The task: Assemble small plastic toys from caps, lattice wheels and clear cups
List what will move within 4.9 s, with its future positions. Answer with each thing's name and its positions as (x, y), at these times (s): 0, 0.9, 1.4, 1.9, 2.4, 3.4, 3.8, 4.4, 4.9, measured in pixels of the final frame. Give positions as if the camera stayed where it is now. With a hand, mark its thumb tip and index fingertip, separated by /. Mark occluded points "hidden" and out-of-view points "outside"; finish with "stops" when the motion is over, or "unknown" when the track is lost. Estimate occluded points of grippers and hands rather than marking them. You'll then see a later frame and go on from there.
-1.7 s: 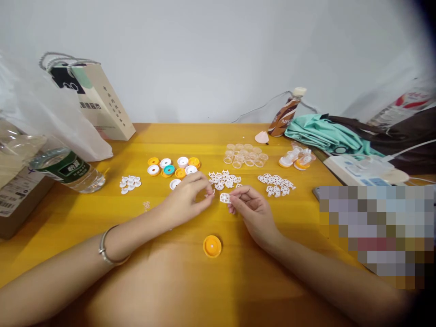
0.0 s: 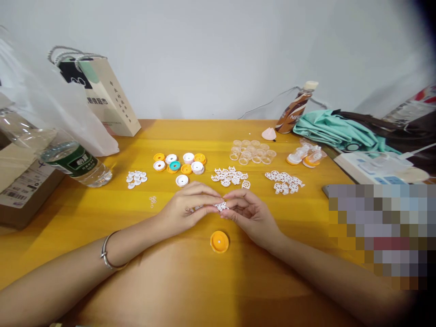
orange cap: (219, 242) (219, 242) (219, 242) (219, 242) (219, 242) (221, 237) (220, 233) (227, 220) (234, 216)
white lattice frame: (222, 206) (221, 207) (221, 208) (224, 210) (216, 228) (218, 231) (217, 228) (224, 213) (231, 207)
white lattice wheel: (219, 206) (219, 207) (218, 208) (220, 208) (215, 226) (217, 230) (215, 228) (224, 212) (230, 207)
left hand: (215, 209)/(227, 203) (216, 212)/(228, 203) (217, 216)/(226, 208) (224, 209)/(223, 208) (218, 229)/(222, 224) (220, 235)/(220, 237) (219, 231)/(216, 233) (234, 197)/(229, 195) (240, 156)/(236, 144)
right hand: (224, 211)/(226, 199) (225, 210)/(228, 199) (226, 212)/(228, 204) (226, 215)/(230, 207) (217, 260)/(219, 227) (214, 251)/(224, 230) (214, 246)/(222, 230) (226, 228)/(223, 210) (230, 220)/(225, 207)

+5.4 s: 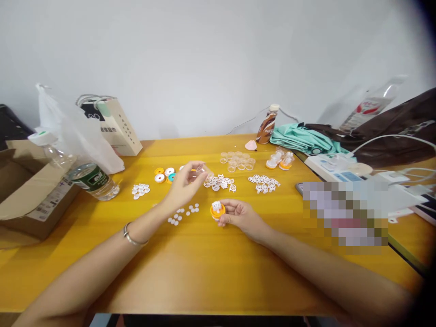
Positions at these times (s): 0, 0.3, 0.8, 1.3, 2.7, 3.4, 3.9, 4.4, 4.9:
orange cap: (217, 212) (211, 218) (209, 222) (209, 222) (209, 227) (209, 230) (214, 227) (212, 230) (212, 225)
white lattice frame: (217, 206) (211, 208) (208, 210) (209, 211) (207, 215) (209, 218) (208, 218) (208, 220) (209, 213)
white lattice wheel: (216, 206) (211, 208) (208, 210) (208, 211) (207, 215) (208, 218) (207, 218) (207, 220) (209, 213)
clear plastic cup: (203, 173) (187, 198) (202, 209) (205, 210) (206, 215) (207, 218) (206, 218) (206, 220) (208, 212)
left hand: (206, 173)/(205, 165) (189, 201)/(191, 201) (208, 212)/(207, 208) (205, 209)/(204, 205) (208, 217)/(210, 207) (206, 216)/(213, 210) (212, 221)/(208, 212) (210, 220)/(208, 212) (209, 221)/(208, 198)
right hand: (218, 218)/(213, 207) (212, 224)/(207, 212) (209, 225)/(206, 216) (207, 226)/(206, 213) (208, 232)/(206, 219) (207, 234)/(209, 224) (206, 233)/(215, 221) (205, 235)/(214, 224) (207, 227)/(216, 222)

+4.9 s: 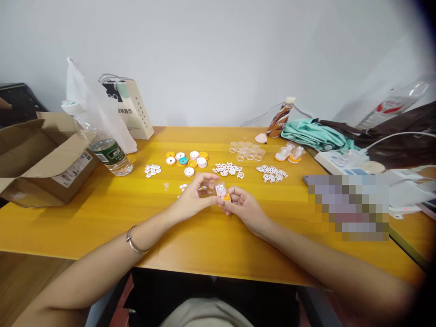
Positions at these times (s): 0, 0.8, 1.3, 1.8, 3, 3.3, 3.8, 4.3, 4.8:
orange cap: (225, 197) (224, 200) (224, 203) (223, 201) (224, 200) (222, 202) (221, 212) (223, 203) (224, 198)
white lattice frame: (221, 190) (221, 191) (220, 193) (221, 191) (219, 192) (219, 192) (219, 202) (219, 192) (219, 190)
white lattice wheel: (221, 190) (221, 191) (220, 193) (221, 191) (219, 192) (219, 192) (219, 202) (219, 192) (219, 190)
clear plastic cup: (220, 189) (221, 189) (220, 191) (221, 190) (219, 191) (220, 191) (219, 200) (220, 190) (219, 189)
left hand: (221, 196)/(220, 177) (217, 190)/(226, 184) (219, 195)/(220, 180) (218, 192)/(223, 177) (219, 197)/(226, 184) (220, 192)/(226, 186) (219, 200)/(230, 203) (224, 204)/(229, 196) (225, 201)/(225, 199)
right hand: (218, 202)/(226, 200) (220, 204)/(222, 200) (219, 206)/(220, 201) (220, 205)/(218, 198) (220, 206)/(217, 201) (220, 204)/(217, 202) (225, 214)/(220, 217) (228, 200)/(218, 210) (224, 199)/(218, 205)

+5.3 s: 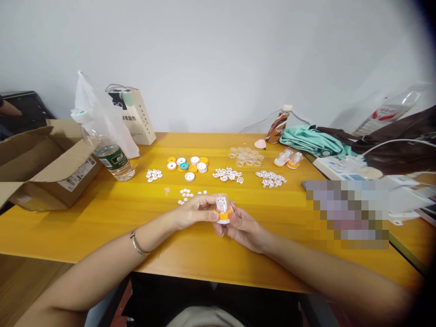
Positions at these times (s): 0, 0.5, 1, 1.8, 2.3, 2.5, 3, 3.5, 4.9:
orange cap: (224, 215) (224, 203) hidden hidden hidden (290, 167) stops
clear plastic cup: (221, 203) (224, 197) hidden hidden hidden (296, 160) stops
small white disc: hidden hidden hidden hidden hidden hidden (148, 174) (204, 197) (217, 215)
white cap: (172, 165) (172, 165) (172, 165) (172, 165) (172, 165) (172, 165) (172, 165) (172, 165) (185, 169)
left hand: (221, 217)/(232, 214) (224, 212)/(230, 189) (226, 219)/(235, 208) (229, 229)/(239, 222) (229, 227)/(238, 221) (216, 204)/(224, 199) (151, 180)/(149, 177) (199, 198)/(201, 198) (186, 174)/(186, 159)
right hand: (232, 214)/(220, 219) (220, 209)/(216, 198) (288, 162)/(295, 163) (287, 166)/(297, 167) (280, 162)/(286, 172) (258, 179)/(269, 190) (238, 202)/(256, 211) stops

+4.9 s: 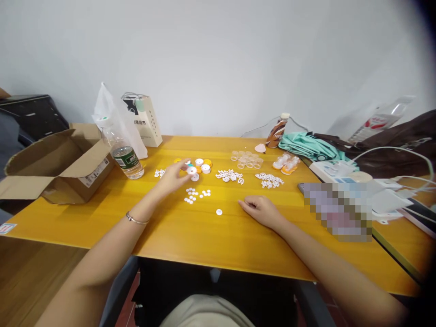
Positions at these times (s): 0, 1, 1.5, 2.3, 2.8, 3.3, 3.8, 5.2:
white cap: (191, 170) (221, 209) (220, 209) (220, 207) (220, 208) (219, 204) stops
tiny metal pin: hidden hidden hidden hidden (174, 187) (216, 199) hidden hidden
left hand: (192, 174)/(192, 161) (219, 214)/(223, 205) (239, 215)/(236, 219) (174, 187)/(174, 186) (174, 187)/(172, 187) (213, 198)/(213, 200) (219, 202)/(220, 204) (216, 204)/(220, 200)
right hand: (240, 201)/(255, 208) (227, 215)/(227, 204) (178, 246)/(174, 221) (225, 213)/(219, 195) (225, 215)/(221, 204) (221, 208)/(218, 200) (220, 209)/(218, 198) (223, 207)/(222, 195)

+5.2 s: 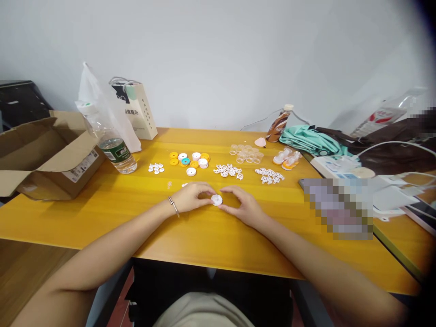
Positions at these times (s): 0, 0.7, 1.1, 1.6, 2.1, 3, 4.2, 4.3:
left hand: (214, 201)/(217, 197) (213, 202)/(219, 199) (214, 202)/(220, 202) (213, 203)/(219, 203) (213, 204)/(217, 204) (194, 181)/(199, 182) (185, 185)/(186, 186) (190, 185)/(191, 186)
right hand: (221, 204)/(219, 191) (222, 204)/(218, 200) (222, 204)/(218, 201) (222, 204)/(218, 203) (221, 205)/(217, 205) (221, 205)/(218, 202) (220, 207)/(217, 198) (220, 207)/(217, 198)

